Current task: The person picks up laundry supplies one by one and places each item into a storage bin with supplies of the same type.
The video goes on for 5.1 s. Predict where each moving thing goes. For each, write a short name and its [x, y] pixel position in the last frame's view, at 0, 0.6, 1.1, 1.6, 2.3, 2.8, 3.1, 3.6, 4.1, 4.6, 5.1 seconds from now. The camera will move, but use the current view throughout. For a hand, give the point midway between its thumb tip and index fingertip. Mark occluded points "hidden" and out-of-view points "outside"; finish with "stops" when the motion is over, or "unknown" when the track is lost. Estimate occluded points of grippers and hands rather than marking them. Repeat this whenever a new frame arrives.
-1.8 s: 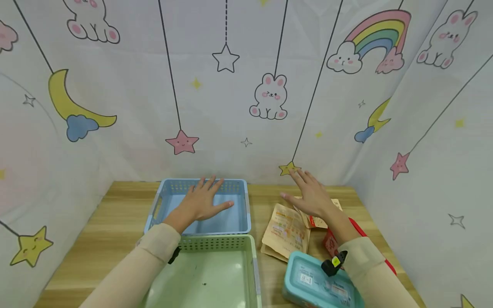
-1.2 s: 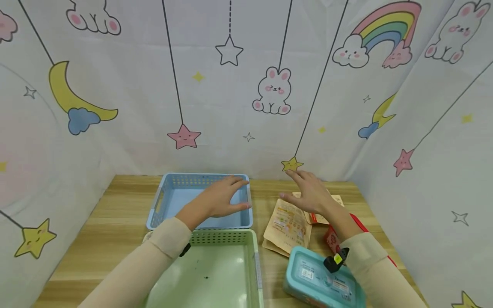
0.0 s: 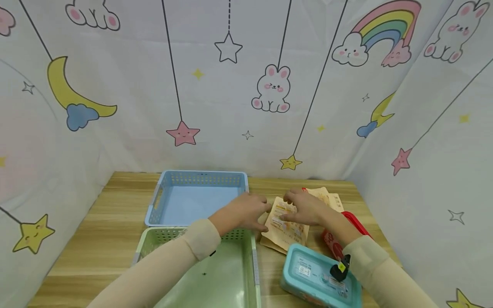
beige pouch with red stripe: [287, 224] [287, 224] [287, 224] [285, 222] [286, 221] [287, 219] [288, 218] [288, 218] [288, 217] stops
left hand: [264, 220] [265, 233] [268, 235] [271, 234] [269, 233] [268, 232] [270, 230] [272, 226] [271, 225] [271, 220] [271, 217]
right hand: [277, 209] [280, 231] [284, 242] [284, 239] [284, 242] [291, 239] [290, 239] [292, 237] [295, 238] stops

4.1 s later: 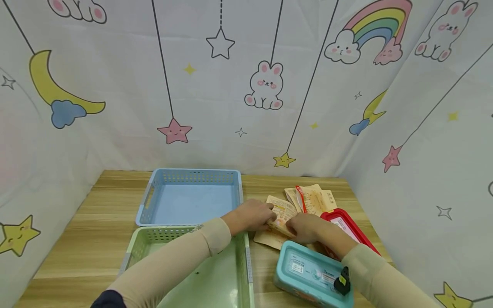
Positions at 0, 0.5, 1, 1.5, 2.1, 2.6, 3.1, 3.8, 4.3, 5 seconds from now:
beige pouch with red stripe: [281, 215] [282, 214] [282, 211] [283, 207] [283, 199] [281, 201] [282, 200] [284, 189] [284, 184] [277, 176]
left hand: [265, 223] [264, 218] [264, 215] [266, 202] [267, 192] [269, 189] [268, 190] [267, 184] [267, 176] [261, 167]
right hand: [288, 236] [288, 236] [289, 232] [293, 219] [294, 203] [292, 195] [292, 197] [297, 191] [298, 185] [291, 177]

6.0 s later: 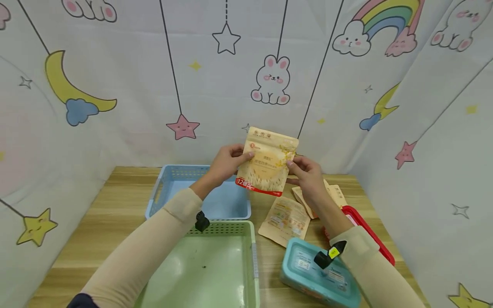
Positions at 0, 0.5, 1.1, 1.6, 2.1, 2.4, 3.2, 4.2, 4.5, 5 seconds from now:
beige pouch with red stripe: [267, 162] [255, 160] [245, 161] [236, 165] [229, 169] [227, 173] [222, 179] [217, 183] stops
left hand: [250, 154] [239, 153] [229, 154] [221, 159] [214, 164] [211, 166] [206, 172] [200, 172] [200, 173] [199, 176]
right hand: [282, 162] [271, 160] [261, 160] [252, 164] [245, 168] [244, 169] [238, 171] [234, 176] stops

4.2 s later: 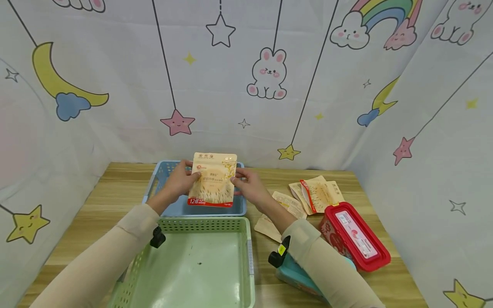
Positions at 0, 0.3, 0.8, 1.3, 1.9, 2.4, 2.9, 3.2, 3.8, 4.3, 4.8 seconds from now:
beige pouch with red stripe: [213, 180] [213, 180] [211, 183] [210, 185] [211, 189] [213, 194] [215, 196] stops
left hand: [195, 169] [195, 169] [194, 173] [194, 176] [199, 184] [201, 193] [202, 198] [202, 200] [200, 194] stops
right hand: [230, 173] [230, 173] [227, 175] [223, 177] [218, 181] [214, 186] [213, 192] [212, 193] [211, 198] stops

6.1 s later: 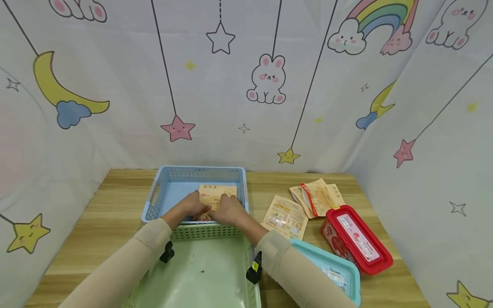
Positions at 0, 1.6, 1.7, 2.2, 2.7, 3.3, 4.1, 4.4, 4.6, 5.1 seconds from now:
left hand: [201, 198] [205, 196] [207, 193] [212, 184] [214, 178] [220, 181] unknown
right hand: [213, 203] [213, 191] [213, 189] [217, 181] [222, 181] unknown

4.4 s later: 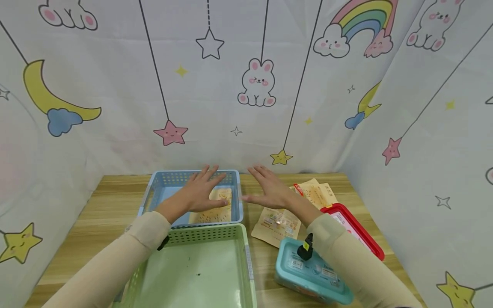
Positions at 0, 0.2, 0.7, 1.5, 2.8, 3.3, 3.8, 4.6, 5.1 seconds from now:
left hand: [225, 187] [230, 189] [241, 196] [255, 207] [259, 231] [261, 232] [262, 231] [259, 227] [259, 225]
right hand: [242, 181] [245, 182] [253, 186] [262, 200] [276, 231] [285, 234] stops

